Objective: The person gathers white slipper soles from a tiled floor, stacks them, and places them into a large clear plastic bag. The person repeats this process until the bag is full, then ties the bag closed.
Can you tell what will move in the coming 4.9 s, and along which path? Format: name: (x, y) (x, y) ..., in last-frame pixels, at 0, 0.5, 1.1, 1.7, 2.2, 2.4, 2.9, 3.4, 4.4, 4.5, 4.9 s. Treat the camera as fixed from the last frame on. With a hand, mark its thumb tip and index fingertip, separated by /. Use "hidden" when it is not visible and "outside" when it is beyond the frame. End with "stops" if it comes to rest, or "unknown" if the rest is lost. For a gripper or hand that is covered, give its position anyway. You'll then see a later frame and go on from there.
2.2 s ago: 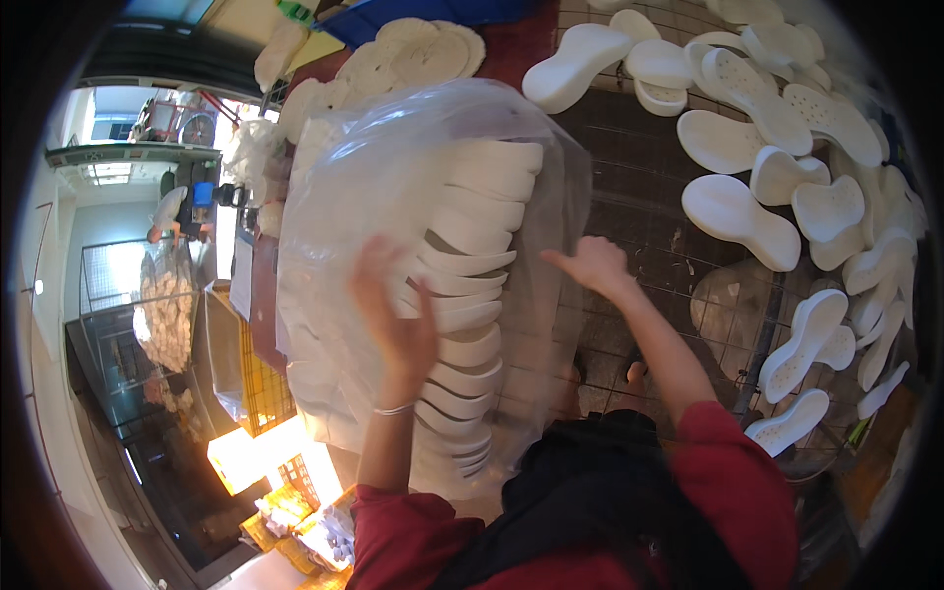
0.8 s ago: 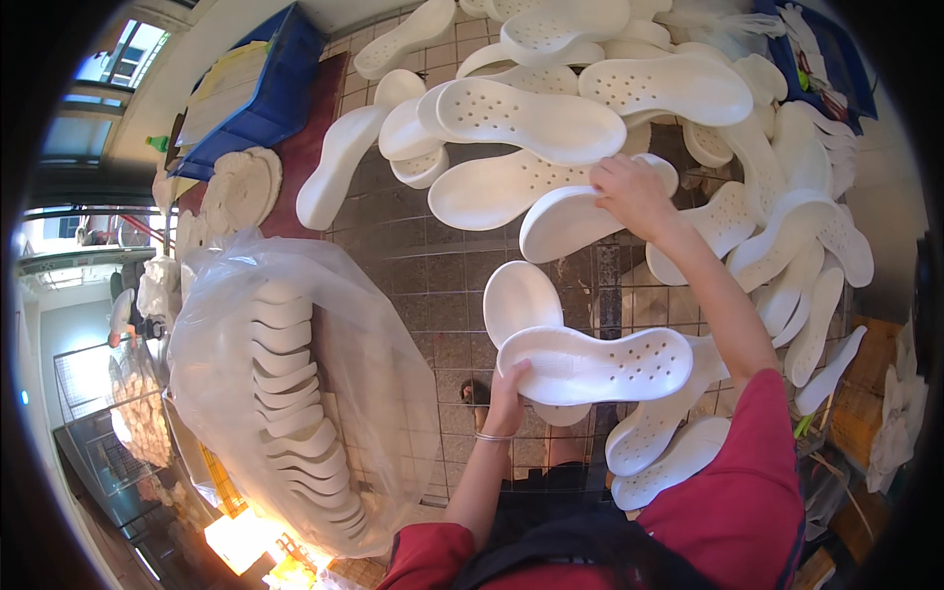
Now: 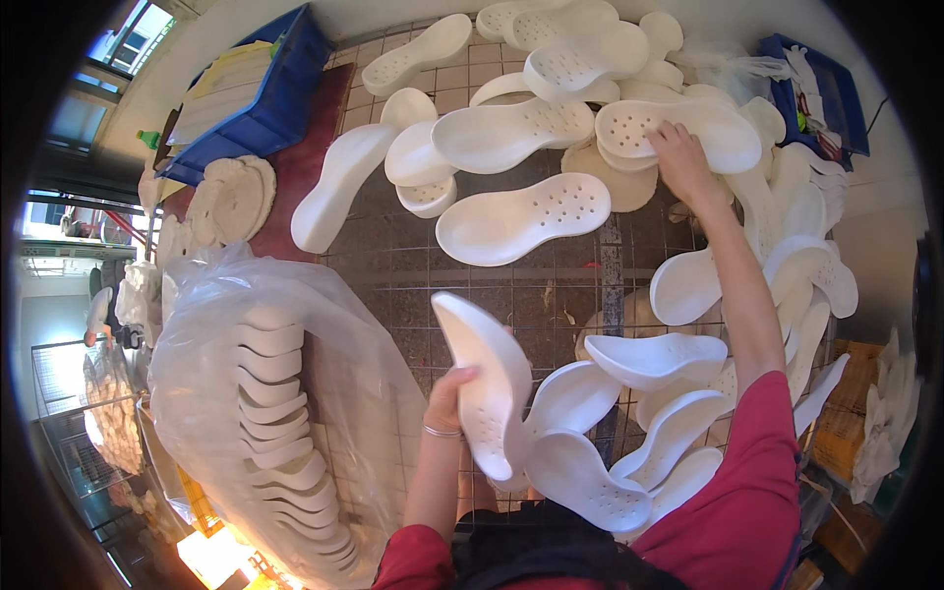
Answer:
large clear plastic bag: (288, 413) (288, 413) (288, 413) (288, 413) (288, 413) (288, 413) (288, 413) (288, 413) (282, 435) (266, 456) (255, 472)
white slipper sole: (487, 383) (546, 395) (425, 389) (409, 382) (400, 379) (378, 406) (377, 381) (344, 471) (381, 523) (312, 558) hidden
white slipper sole: (679, 136) (669, 135) (590, 152) hidden hidden hidden hidden hidden hidden hidden hidden
left hand: (468, 366)/(498, 342) (538, 399)/(546, 386) (428, 389)/(424, 370) (416, 385)/(432, 375) (402, 390)/(421, 387) (378, 389)/(400, 377) (357, 385)/(359, 368) (327, 460)/(339, 441) (261, 517)/(247, 512) (239, 544)/(227, 539) (281, 574)/(266, 562)
right hand: (650, 156)/(647, 135) (572, 169)/(579, 166) (550, 99)/(550, 104) (325, 203)/(354, 179) (435, 254)/(431, 235) (535, 321)/(534, 294) (599, 296)/(580, 313) (467, 365)/(449, 350) (456, 549)/(446, 494) (394, 583)/(352, 531) (309, 549)/(289, 535)

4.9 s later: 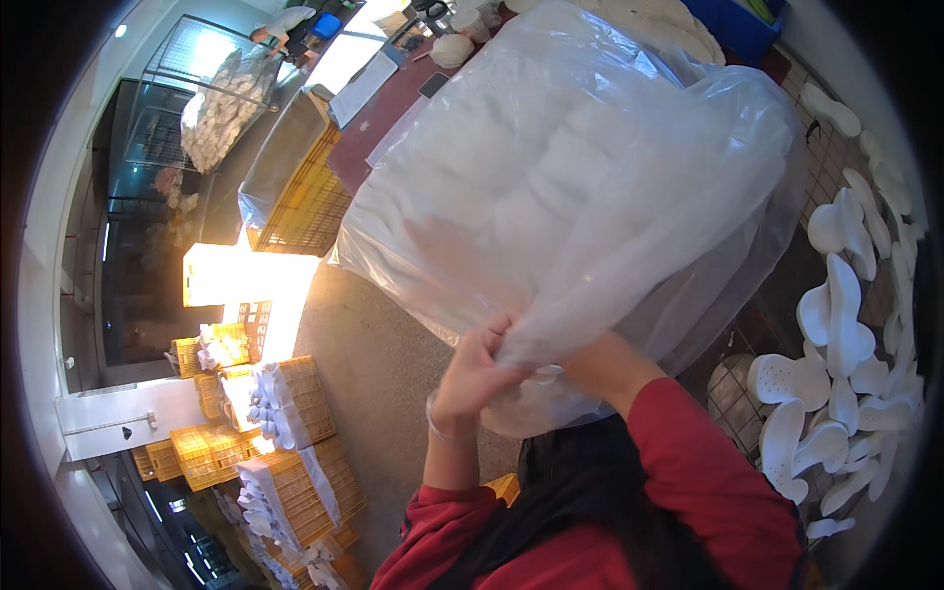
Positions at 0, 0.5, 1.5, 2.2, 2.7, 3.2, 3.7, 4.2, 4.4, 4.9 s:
large clear plastic bag: (568, 206) (621, 214) (621, 214) (621, 214) (621, 214) (584, 199) (585, 204) (652, 175) stops
white slipper sole: (854, 229) (854, 229) (854, 229) (854, 229) (854, 229) (854, 229) (854, 229) (854, 229) (854, 229) (862, 309)
white slipper sole: hidden (828, 228) (828, 228) (828, 228) (828, 228) (828, 228) (828, 228) (828, 228) (828, 228) (846, 282)
white slipper sole: hidden hidden hidden hidden hidden hidden hidden (902, 236) (902, 236) (882, 216)
left hand: (508, 336)/(493, 307) (747, 335)/(752, 324) (698, 382)/(695, 360) (678, 331)/(667, 306) (680, 405)/(684, 362) (435, 150)/(434, 94) (429, 172)/(425, 162) (806, 214)/(818, 207) (844, 204)/(847, 192) (843, 289)/(837, 272)
right hand: (501, 333)/(495, 301) (809, 348)/(845, 320) (796, 487)/(791, 472) (719, 391)/(724, 369) (678, 343)/(741, 315) (667, 294)/(670, 181) (516, 243)/(507, 218) (882, 319)/(885, 315) (902, 280)/(908, 273) unknown

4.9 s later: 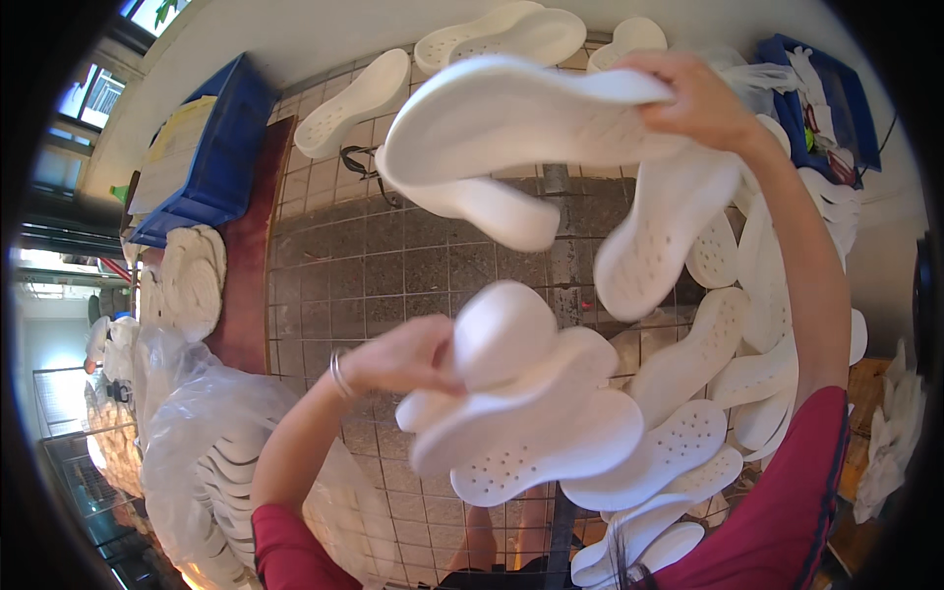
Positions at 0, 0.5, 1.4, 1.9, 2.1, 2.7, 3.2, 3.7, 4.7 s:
white slipper sole: (524, 115) (464, 269) hidden hidden hidden hidden hidden hidden hidden
white slipper sole: hidden (607, 39) (454, 293) (485, 484) (425, 532) (406, 504) (382, 521) (379, 549) (383, 581)
white slipper sole: hidden hidden hidden (414, 498) (414, 495) (412, 482) (381, 471) (425, 570) outside
left hand: (463, 396)/(462, 354) (308, 144)/(300, 155) (325, 467)/(317, 445) (385, 502)/(378, 500) (384, 482)/(377, 482) (417, 526)/(399, 492) (422, 556)/(417, 528) (404, 551)/(362, 534) (188, 515)/(150, 517)
right hand: (644, 102)/(618, 69) (641, 53)/(642, 36) (560, 388)/(554, 317) (546, 560)/(542, 515) outside/(478, 557) (430, 501)/(464, 459) (393, 485)/(413, 465) (451, 577)/(472, 556) outside/(427, 570)

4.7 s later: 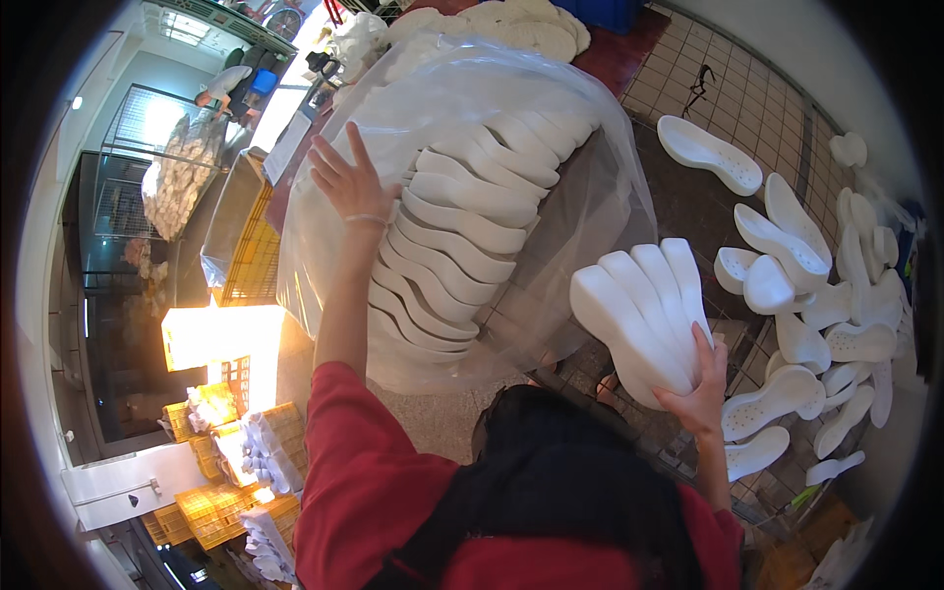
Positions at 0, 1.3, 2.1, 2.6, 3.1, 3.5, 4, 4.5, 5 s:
large clear plastic bag: (465, 214) (465, 214) (465, 214) (465, 214) (465, 214) (465, 214) (465, 214) (476, 168) (471, 196)
white slipper sole: (797, 218) (693, 149) (657, 282) stops
white slipper sole: (782, 245) (782, 245) (689, 255) (648, 344) (651, 386) (697, 335) (729, 361) hidden hidden
white slipper sole: hidden hidden (807, 337) (807, 337) (700, 342) (723, 362) (739, 365) hidden hidden
white slipper sole: (771, 401) (771, 401) (771, 401) (771, 401) (765, 400) (730, 372) (759, 362) hidden hidden
left hand: (382, 166)/(345, 124) (677, 233)/(651, 178) (625, 319)/(614, 350) (611, 305)/(637, 315) (665, 323)/(669, 346) (685, 371)/(693, 328) (595, 278)/(613, 218) (456, 38)/(464, 20) (459, 89)/(458, 54)
right hand: (654, 385)/(690, 319) (695, 173)/(694, 172) (711, 331)/(723, 314) (741, 327)/(760, 298) (778, 388)/(806, 378) (741, 399)/(744, 371) (733, 357)/(770, 343) (461, 88)/(468, 50) (617, 176)/(619, 160)

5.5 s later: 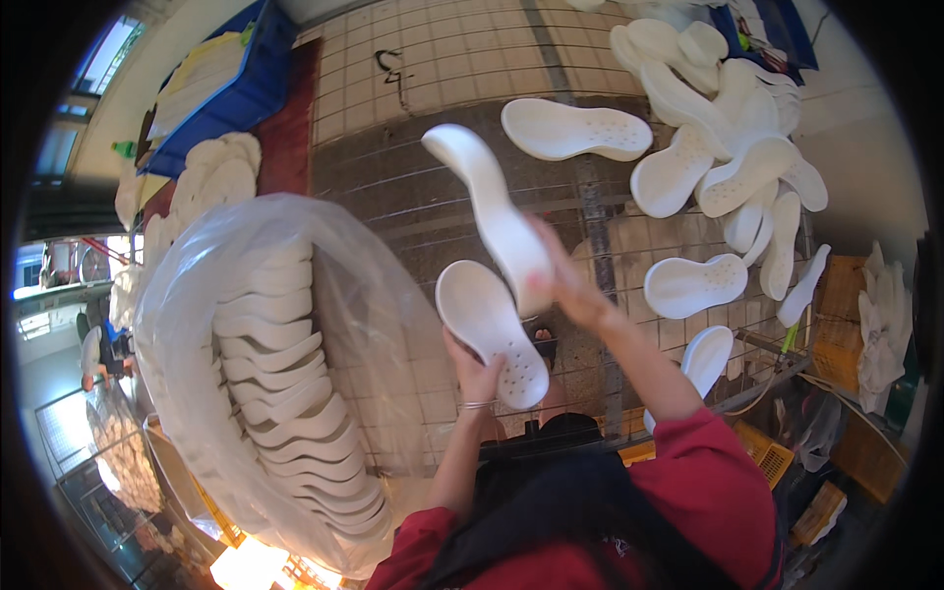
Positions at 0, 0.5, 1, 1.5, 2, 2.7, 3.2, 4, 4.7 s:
large clear plastic bag: (288, 383) (288, 383) (288, 383) (288, 383) (288, 383) (288, 383) (296, 436) (290, 396) (290, 396)
white slipper sole: (575, 130) (549, 214) (522, 215) (522, 215) (522, 215) (522, 215) (522, 215) (500, 288) (566, 320)
white slipper sole: (491, 333) (507, 344) (524, 357) (541, 369) (499, 380) (439, 394) (339, 579) hidden hidden
white slipper sole: (491, 214) (475, 364) (583, 268) (508, 377) (485, 377) (449, 377) (334, 556) hidden hidden
white slipper sole: (745, 174) (745, 174) (721, 208) (477, 384) (450, 378) (462, 365) (321, 547) hidden hidden
white slipper sole: (671, 171) (671, 171) (671, 171) (600, 196) (592, 226) (592, 226) (592, 226) (592, 226) (551, 302)
white slipper sole: (695, 285) (695, 285) (695, 285) (695, 285) (695, 285) (695, 285) (695, 285) (695, 285) (596, 338)
left hand: (492, 351)/(454, 324) (469, 367)/(477, 348) (570, 250)/(571, 252) (475, 375)/(502, 360) (427, 385)/(430, 369) (460, 432)/(437, 405) outside/(278, 586) (485, 283)/(487, 284) (500, 334)/(557, 326)
right hand: (532, 275)/(515, 222) (620, 172)/(628, 148) (708, 236)/(709, 209) (632, 196)/(627, 172) (571, 318)/(569, 293) (507, 420)/(521, 367) (380, 548)/(316, 528) (537, 367)/(542, 320) (733, 283)/(754, 277)

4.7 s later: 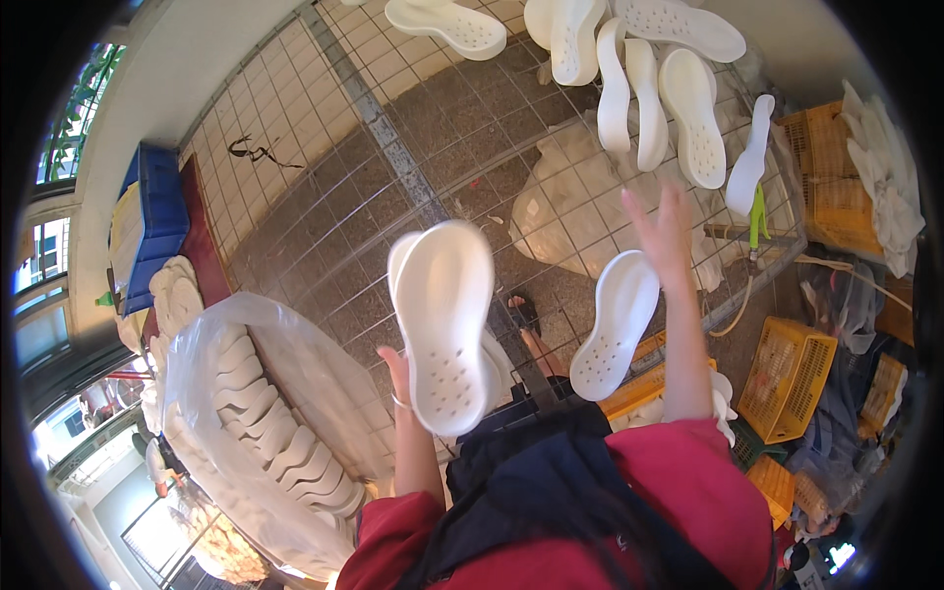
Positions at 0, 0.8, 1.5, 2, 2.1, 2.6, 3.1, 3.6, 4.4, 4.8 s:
large clear plastic bag: (273, 428) (273, 428) (273, 428) (273, 470) (273, 462) (267, 424) stops
white slipper sole: (420, 317) (364, 420) (399, 399) hidden hidden hidden hidden hidden hidden hidden
white slipper sole: (397, 307) (382, 406) (397, 393) hidden hidden hidden hidden hidden hidden hidden
white slipper sole: (445, 327) (400, 389) (415, 360) hidden hidden hidden hidden hidden hidden hidden
white slipper sole: (615, 324) (615, 324) (615, 324) (615, 324) (615, 324) (616, 320) (506, 192) (506, 158) (371, 257) (344, 364)
white slipper sole: (646, 103) (646, 103) (646, 103) (646, 103) (646, 103) (646, 103) (590, 133) (488, 175) (398, 258) (372, 336)
white slipper sole: hidden (595, 25) (595, 25) (595, 25) (595, 25) (595, 25) (595, 25) (594, 26) (413, 240) (387, 326)
left hand: (372, 348)/(432, 319) (405, 429)/(350, 405) (405, 448)/(362, 430) (265, 540)/(244, 527) (275, 532)/(252, 523) (495, 403)/(494, 359) (478, 193)/(495, 189) (476, 171)/(491, 178) (397, 265)/(372, 268) (321, 367)/(341, 323)
right hand: (625, 195)/(661, 174) (390, 323)/(360, 314) (405, 396)/(368, 339) (286, 520)/(240, 509) (294, 517)/(253, 511) (583, 351)/(635, 318) (565, 168)/(584, 136) (585, 49)/(595, 51) (470, 241)/(454, 225) (460, 292)/(441, 278)

